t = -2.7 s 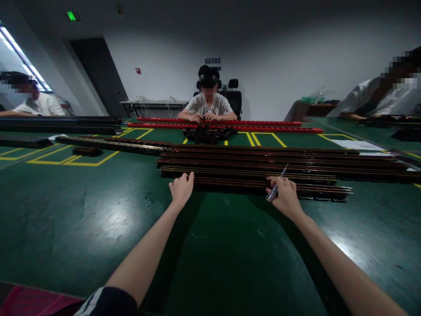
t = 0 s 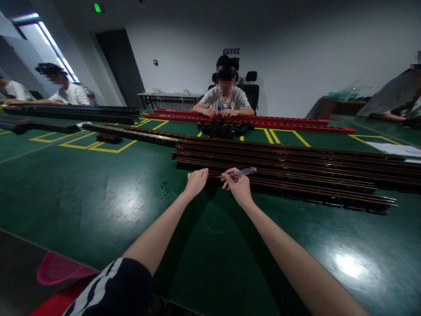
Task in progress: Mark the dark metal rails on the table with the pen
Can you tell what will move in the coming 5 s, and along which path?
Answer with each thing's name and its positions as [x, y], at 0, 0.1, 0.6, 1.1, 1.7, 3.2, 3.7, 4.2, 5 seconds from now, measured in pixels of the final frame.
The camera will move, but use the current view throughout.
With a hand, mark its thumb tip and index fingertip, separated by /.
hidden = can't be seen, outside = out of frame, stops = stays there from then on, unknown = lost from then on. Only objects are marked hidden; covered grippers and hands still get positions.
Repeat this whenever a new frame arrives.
translucent pen: [239, 173] [239, 174] [242, 173] [243, 173] [246, 176] [257, 176] [256, 177] [259, 176] [261, 175]
left hand: [206, 169]/[209, 179] [207, 169]/[209, 179] [207, 169]/[208, 180] [207, 169]/[209, 180] [207, 169]/[208, 177] [217, 180]/[221, 172] stops
right hand: [222, 173]/[223, 177] [221, 174]/[223, 177] [225, 171]/[226, 177] [223, 171]/[227, 176] [228, 173]/[230, 178] [238, 173]/[239, 179] [236, 176]/[239, 179] [240, 174]/[242, 180] [240, 173]/[243, 179]

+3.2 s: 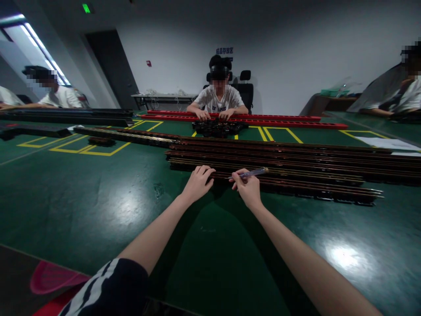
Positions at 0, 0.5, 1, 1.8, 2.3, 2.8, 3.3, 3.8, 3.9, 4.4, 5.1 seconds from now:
long dark metal rail: [278, 187] [277, 187] [277, 188] [278, 187] [276, 187] [270, 188] [267, 187] stops
left hand: [211, 179]/[215, 172] [212, 179]/[215, 172] [212, 178]/[215, 172] [212, 178]/[216, 172] [210, 178]/[214, 172] [204, 177]/[212, 170] [201, 176]/[212, 170] [199, 176]/[210, 171] [199, 176]/[210, 171] [211, 179]/[214, 170] [211, 178]/[214, 171]

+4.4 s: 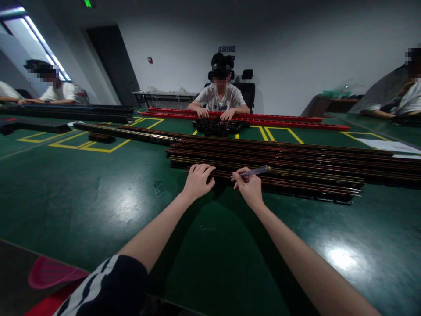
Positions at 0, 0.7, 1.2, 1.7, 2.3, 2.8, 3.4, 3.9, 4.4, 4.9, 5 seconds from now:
long dark metal rail: [264, 186] [264, 186] [261, 185] [256, 185] [254, 185] [254, 185] [254, 185] [253, 184] stops
left hand: [212, 177]/[215, 169] [212, 177]/[215, 169] [209, 176]/[216, 169] [204, 176]/[215, 169] [202, 176]/[213, 170] [202, 176]/[213, 170] [202, 176]/[213, 170] [202, 176]/[212, 170] [201, 175]/[211, 169] [214, 177]/[215, 169] [214, 177]/[214, 170]

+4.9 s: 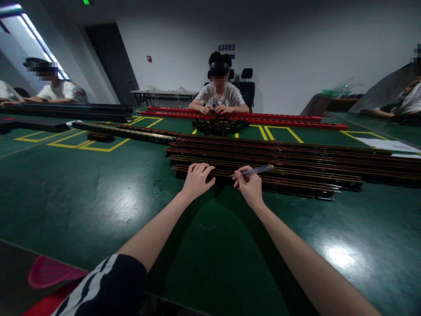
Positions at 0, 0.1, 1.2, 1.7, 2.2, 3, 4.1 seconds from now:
long dark metal rail: [250, 183] [249, 184] [246, 182] [242, 182] [238, 181] stops
left hand: [213, 177]/[214, 169] [213, 176]/[214, 169] [208, 175]/[216, 168] [204, 175]/[214, 168] [202, 175]/[212, 168] [202, 175]/[211, 169] [209, 176]/[213, 168]

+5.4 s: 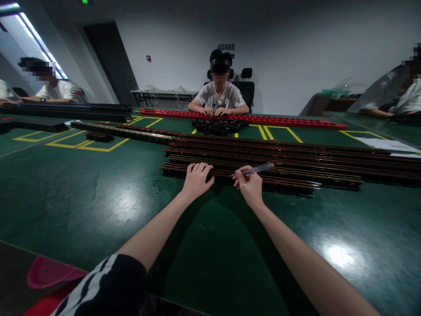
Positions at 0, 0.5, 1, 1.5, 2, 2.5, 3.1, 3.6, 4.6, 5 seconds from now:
long dark metal rail: [236, 180] [234, 179] [233, 179] [228, 179] [224, 178] [224, 178] [221, 177] stops
left hand: [212, 176]/[213, 169] [211, 176]/[214, 168] [210, 176]/[214, 168] [206, 175]/[212, 167] [203, 175]/[212, 167] [202, 175]/[212, 168] [201, 174]/[210, 168] [207, 175]/[213, 168] [212, 176]/[214, 169] [211, 176]/[214, 168]

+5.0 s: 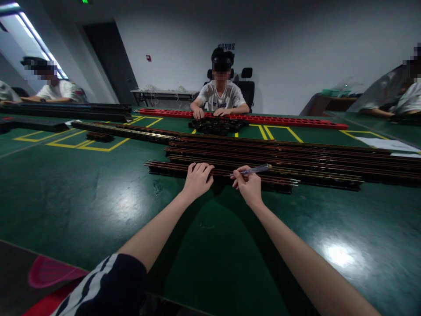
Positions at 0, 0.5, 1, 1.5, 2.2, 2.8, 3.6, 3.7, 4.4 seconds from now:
long dark metal rail: [218, 176] [215, 176] [212, 175] [209, 174] [209, 174] [207, 175] stops
left hand: [211, 175]/[214, 168] [207, 175]/[214, 168] [204, 175]/[213, 167] [202, 174]/[212, 167] [202, 175]/[212, 168] [200, 175]/[211, 168] [214, 176]/[214, 169] [214, 176]/[214, 169] [210, 175]/[214, 168]

